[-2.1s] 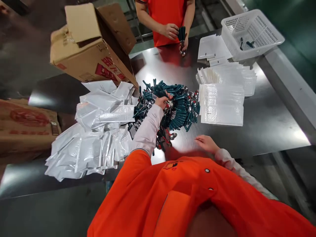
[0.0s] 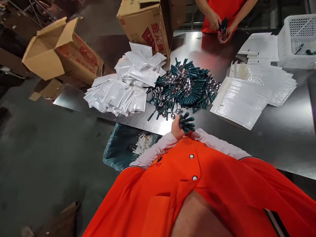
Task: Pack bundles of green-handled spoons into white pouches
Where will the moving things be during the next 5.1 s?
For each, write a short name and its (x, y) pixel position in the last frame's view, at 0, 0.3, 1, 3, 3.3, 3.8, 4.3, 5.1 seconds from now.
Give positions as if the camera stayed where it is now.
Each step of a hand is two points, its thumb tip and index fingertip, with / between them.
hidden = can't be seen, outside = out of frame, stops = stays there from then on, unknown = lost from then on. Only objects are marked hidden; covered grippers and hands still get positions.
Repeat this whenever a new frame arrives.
bundle of green-handled spoons: (186, 123) (176, 117) (185, 124) (167, 113) (172, 119) hidden hidden hidden
white bubble pouch: (236, 109) (236, 109) (217, 120) (167, 125) (173, 128) (177, 127) (172, 125) (177, 124)
left hand: (192, 126)/(184, 119) (179, 122)/(175, 117) (184, 129)/(182, 124) (169, 106)/(173, 100) (167, 123)/(171, 115) (180, 114)/(180, 113) (143, 130)/(144, 130) (169, 115)/(172, 116)

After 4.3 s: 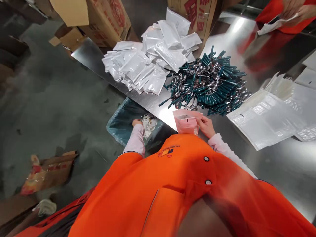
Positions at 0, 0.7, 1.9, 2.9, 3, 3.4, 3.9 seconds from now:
white bubble pouch: (187, 122) (191, 122) hidden (151, 79) stops
left hand: (152, 114)/(152, 115) (183, 109)/(185, 111) unknown
right hand: (195, 118)/(196, 122) (204, 113)/(202, 114) (200, 124)/(201, 124) (203, 114)/(203, 115) (202, 117)/(201, 118) (203, 123)/(202, 124) (202, 123)/(201, 124)

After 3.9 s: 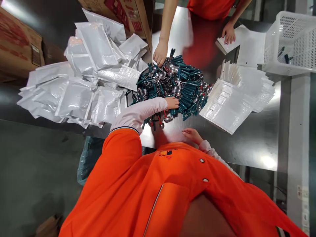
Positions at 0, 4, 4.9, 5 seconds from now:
bundle of green-handled spoons: (176, 105) (164, 128) (154, 144) (155, 143)
left hand: (169, 109)/(176, 110) (175, 126)/(172, 124) (160, 137)/(159, 143) (162, 138)/(161, 142)
right hand: (182, 133)/(182, 133) (169, 137)/(169, 132) (167, 119)/(169, 115) (168, 119)/(169, 115)

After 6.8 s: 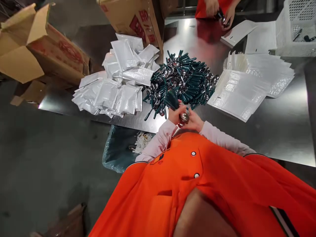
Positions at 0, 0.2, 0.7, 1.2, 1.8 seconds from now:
bundle of green-handled spoons: (176, 107) (162, 103) (168, 105) (184, 116) (170, 126)
green-handled spoon: hidden hidden hidden (195, 107) (182, 113)
left hand: (186, 104)/(180, 102) (170, 93)/(168, 97) (176, 99)/(176, 99) (184, 123)/(180, 121) (173, 130)/(172, 127)

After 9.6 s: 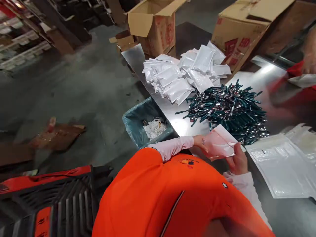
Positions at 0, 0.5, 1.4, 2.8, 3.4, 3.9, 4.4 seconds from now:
white bubble pouch: (219, 142) (175, 84) stops
bundle of green-handled spoons: hidden hidden hidden hidden (232, 120) (223, 134) (222, 135)
left hand: (208, 152)/(210, 146) (173, 83)/(170, 79) (219, 118)/(223, 118) unknown
right hand: (237, 141)/(225, 141) (198, 130)/(198, 130) (206, 147)/(205, 145) (214, 147)/(213, 149) (216, 131)/(213, 131) (213, 138)/(214, 137) (212, 137)/(212, 137)

